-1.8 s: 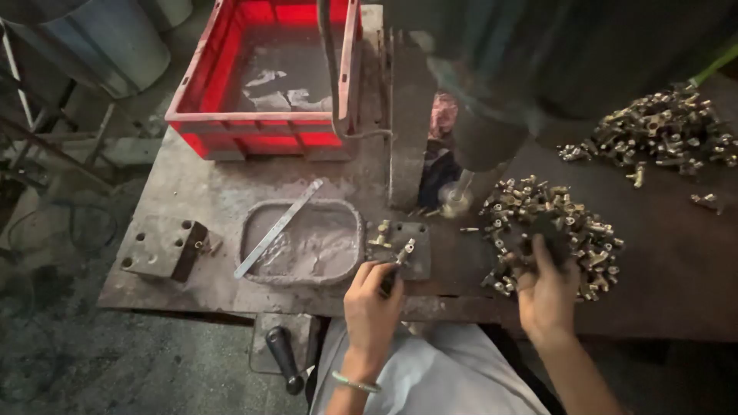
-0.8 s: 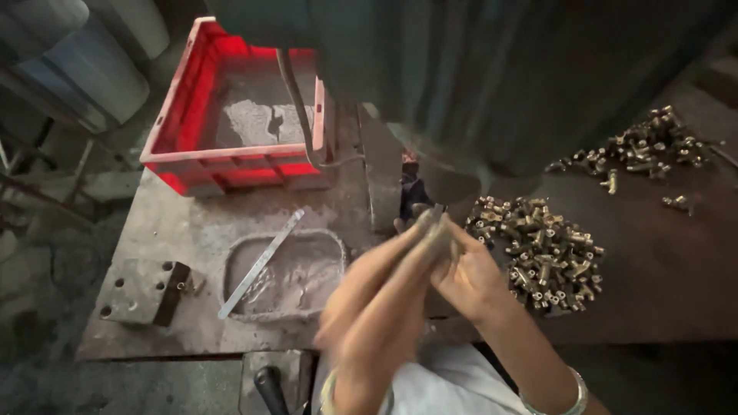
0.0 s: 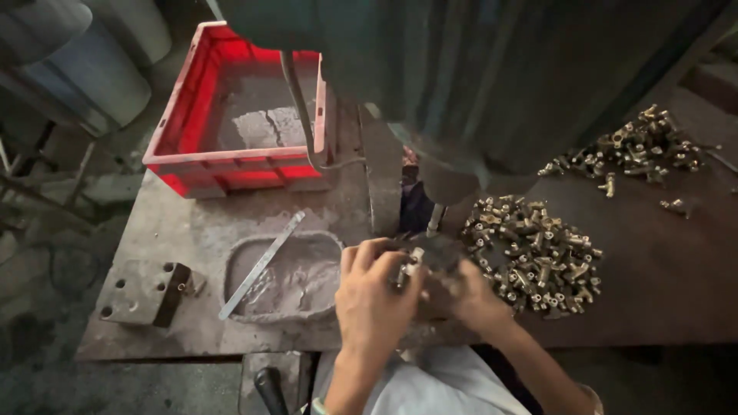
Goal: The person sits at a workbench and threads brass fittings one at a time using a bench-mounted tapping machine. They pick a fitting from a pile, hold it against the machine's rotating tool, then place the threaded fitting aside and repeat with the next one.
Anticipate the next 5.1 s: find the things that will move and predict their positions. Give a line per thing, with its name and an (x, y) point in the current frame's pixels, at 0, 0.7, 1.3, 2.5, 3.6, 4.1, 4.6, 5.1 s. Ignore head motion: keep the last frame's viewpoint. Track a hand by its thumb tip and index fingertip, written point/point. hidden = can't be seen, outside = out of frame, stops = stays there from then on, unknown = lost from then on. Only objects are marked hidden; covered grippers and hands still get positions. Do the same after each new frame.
brass fitting: hidden hidden hidden (366, 285) (372, 267) stops
brass fitting: (399, 275) (399, 275) (399, 275) (399, 275) (399, 275) (399, 275) (426, 241) (440, 225)
brass fitting: (413, 261) (424, 228) (428, 235) (430, 235) (419, 294) hidden hidden hidden
dark rag: (439, 254) (410, 215) (408, 222) (413, 221) hidden (421, 270) (443, 253) (449, 237)
left hand: (418, 265)/(405, 252) (386, 291)/(364, 261) (378, 300)/(376, 259) (374, 296)/(362, 272) (416, 320)/(409, 302) (383, 286)/(375, 261) (430, 257)/(421, 230) (477, 305)/(476, 277)
right hand: (424, 286)/(421, 259) (399, 214)/(408, 234) (396, 229)/(397, 238) (398, 226)/(405, 238) (436, 319)/(428, 292) (424, 290)/(418, 282) (427, 267)/(421, 251) (434, 245)/(428, 253)

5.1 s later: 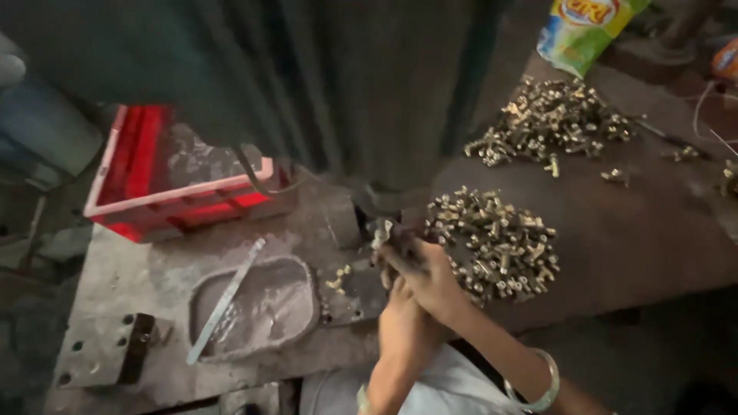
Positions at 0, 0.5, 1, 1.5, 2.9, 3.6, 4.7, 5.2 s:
brass fitting: (338, 280) (338, 280) (338, 280) (338, 280) (338, 280) (338, 280) (337, 309) (333, 300)
brass fitting: (382, 234) (377, 236) (378, 247) (384, 238) (362, 249) (358, 251) (366, 246) (369, 290)
brass fitting: hidden hidden (380, 303) (381, 295) (344, 294) stops
small brass pin: hidden hidden (400, 283) (400, 283) hidden (338, 313) hidden hidden
dark rag: (398, 243) (394, 239) (396, 239) (401, 232) (374, 248) (384, 248) (383, 245) (400, 284)
left hand: (437, 304)/(432, 277) (434, 274)/(423, 259) (379, 348)/(380, 312) (371, 332)/(378, 297) (287, 323)/(285, 310) (346, 336)/(338, 325) (326, 318)/(316, 297) (347, 306)/(353, 278)
right hand: (383, 254)/(380, 262) (390, 264)/(378, 246) (387, 262)/(376, 259) (391, 253)/(373, 245) (374, 265)/(364, 259) (374, 263)/(362, 250) (377, 258)/(370, 258) (393, 294)/(385, 288)

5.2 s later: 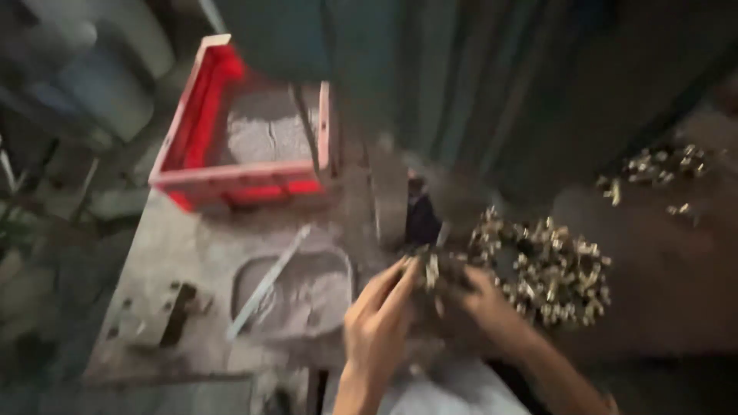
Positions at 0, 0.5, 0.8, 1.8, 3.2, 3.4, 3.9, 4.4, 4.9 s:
brass fitting: (431, 270) (391, 338) hidden hidden hidden hidden hidden hidden hidden
brass fitting: (395, 271) (395, 271) (395, 271) (429, 227) (439, 227) (447, 220) stops
dark rag: (447, 271) (427, 262) (414, 256) (448, 235) (416, 221) (433, 206) (429, 208) (426, 211) (430, 206)
left hand: (406, 282)/(420, 255) (367, 341)/(378, 324) (370, 279)/(365, 253) (474, 287)/(479, 268) (449, 315)/(453, 307) (358, 301)/(365, 279) (334, 287)/(332, 276) (391, 311)/(385, 303) (391, 273)/(381, 259)
right hand: (439, 280)/(430, 272) (455, 376)/(454, 355) (419, 280)/(417, 264) (434, 242)/(435, 235) (413, 221)/(416, 227) (415, 214)/(422, 222) (416, 217)/(424, 229) (411, 216)/(415, 226) (415, 213)/(418, 224)

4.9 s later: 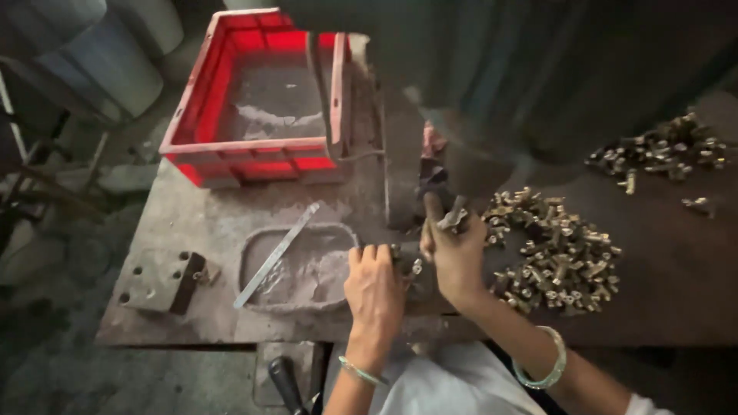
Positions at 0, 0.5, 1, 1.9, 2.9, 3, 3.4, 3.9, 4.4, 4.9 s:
brass fitting: (391, 274) (391, 287) (393, 272) (397, 250) stops
brass fitting: (415, 270) (415, 270) (415, 270) (415, 270) (466, 218) (465, 214) (471, 224) (461, 215) (469, 220) (458, 221)
brass fitting: hidden hidden hidden hidden hidden hidden hidden (479, 307) (442, 266) (409, 280)
small brass pin: hidden hidden hidden hidden hidden hidden hidden hidden (465, 277) (427, 278)
dark rag: (438, 202) (438, 209) (424, 223) (429, 258) (440, 211) (437, 208) (444, 218) (429, 213) (437, 217) (426, 215)
left hand: (398, 267)/(388, 253) (392, 295)/(378, 271) (433, 256)/(444, 232) (378, 267)/(377, 249) (458, 315)/(457, 281) (478, 293)/(480, 271) (476, 262)/(471, 241) (460, 302)/(471, 296) (428, 315)/(446, 277) (462, 283)/(473, 264)
right hand: (423, 208)/(426, 219) (425, 212)/(425, 226) (430, 246)/(433, 239) (426, 277)/(427, 265) (428, 212)/(427, 231) (428, 210)/(422, 225) (429, 217)/(432, 230) (421, 231)/(429, 241) (432, 229)/(433, 231) (420, 235)/(423, 234)

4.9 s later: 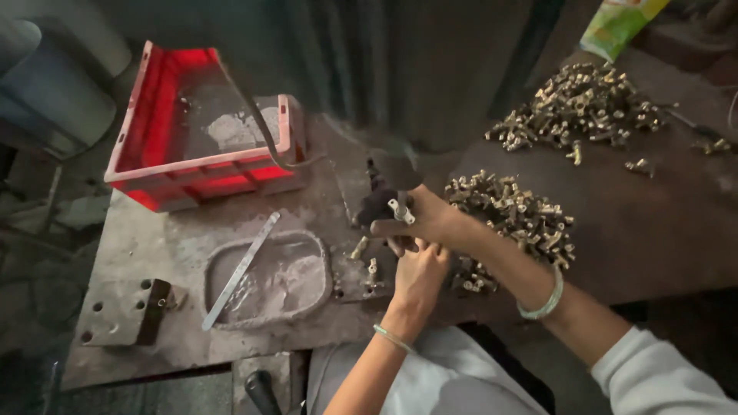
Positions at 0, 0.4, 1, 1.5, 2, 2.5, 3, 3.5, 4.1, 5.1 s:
brass fitting: (359, 248) (359, 248) (359, 248) (359, 248) (361, 245) (355, 283) (378, 254) (357, 248) stops
brass fitting: (400, 211) (408, 210) (406, 214) (404, 215) (406, 211) (406, 216) (408, 217) (393, 250) hidden hidden
brass fitting: (372, 273) (372, 273) (372, 273) (372, 273) (372, 273) (372, 273) hidden hidden (371, 265) (407, 211)
small brass pin: (389, 270) (361, 275) (320, 282) (368, 290) hidden hidden hidden hidden hidden hidden
dark rag: (378, 209) (392, 197) (388, 202) (386, 203) (385, 203) (386, 204) (388, 207) (392, 235) (398, 259) (385, 205)
left hand: (430, 270)/(438, 250) (335, 289)/(335, 277) (309, 291)/(310, 282) (369, 302)/(364, 294) (354, 260)/(348, 240) (353, 286)/(342, 266) (366, 258)/(343, 224) (368, 262)/(361, 244) (373, 274)/(361, 254) (445, 240)/(450, 232)
right hand: (373, 229)/(378, 228) (382, 201)/(390, 214) (376, 207)/(377, 212) (376, 206)/(390, 218) (375, 207)/(370, 212) (375, 207)/(373, 213) (388, 220)/(383, 212) (400, 260)/(396, 257) (407, 282)/(397, 256) (376, 216)/(392, 232)

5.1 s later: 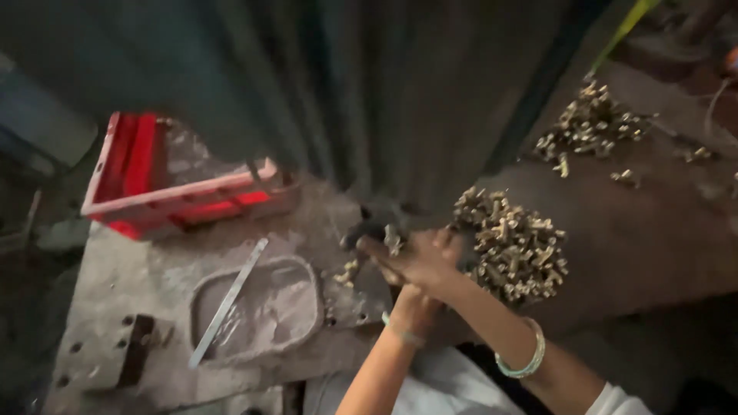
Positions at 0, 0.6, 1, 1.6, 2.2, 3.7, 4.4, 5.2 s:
brass fitting: (346, 273) (346, 273) (346, 273) (346, 273) (346, 273) (336, 291) (333, 290) (329, 289)
brass fitting: (392, 240) (391, 238) (390, 244) (393, 247) (391, 243) (399, 249) (404, 264) hidden
brass fitting: hidden hidden hidden (355, 308) (355, 308) (355, 308) (355, 308) (370, 290)
dark rag: (369, 235) (368, 244) (366, 249) (374, 232) (371, 231) (378, 236) (388, 257) (400, 280)
left hand: (433, 265)/(438, 255) (380, 336)/(383, 305) (383, 307)/(386, 286) (417, 323)/(407, 311) (299, 319)/(298, 308) (337, 303)/(329, 288) (334, 305)/(335, 278) (383, 303)/(368, 282)
right hand: (360, 248)/(377, 262) (371, 266)/(386, 268) (363, 266)/(393, 272) (364, 241)/(367, 249) (357, 237)/(365, 247) (364, 239)/(372, 250) (392, 280)/(387, 271) (393, 307)/(385, 281)

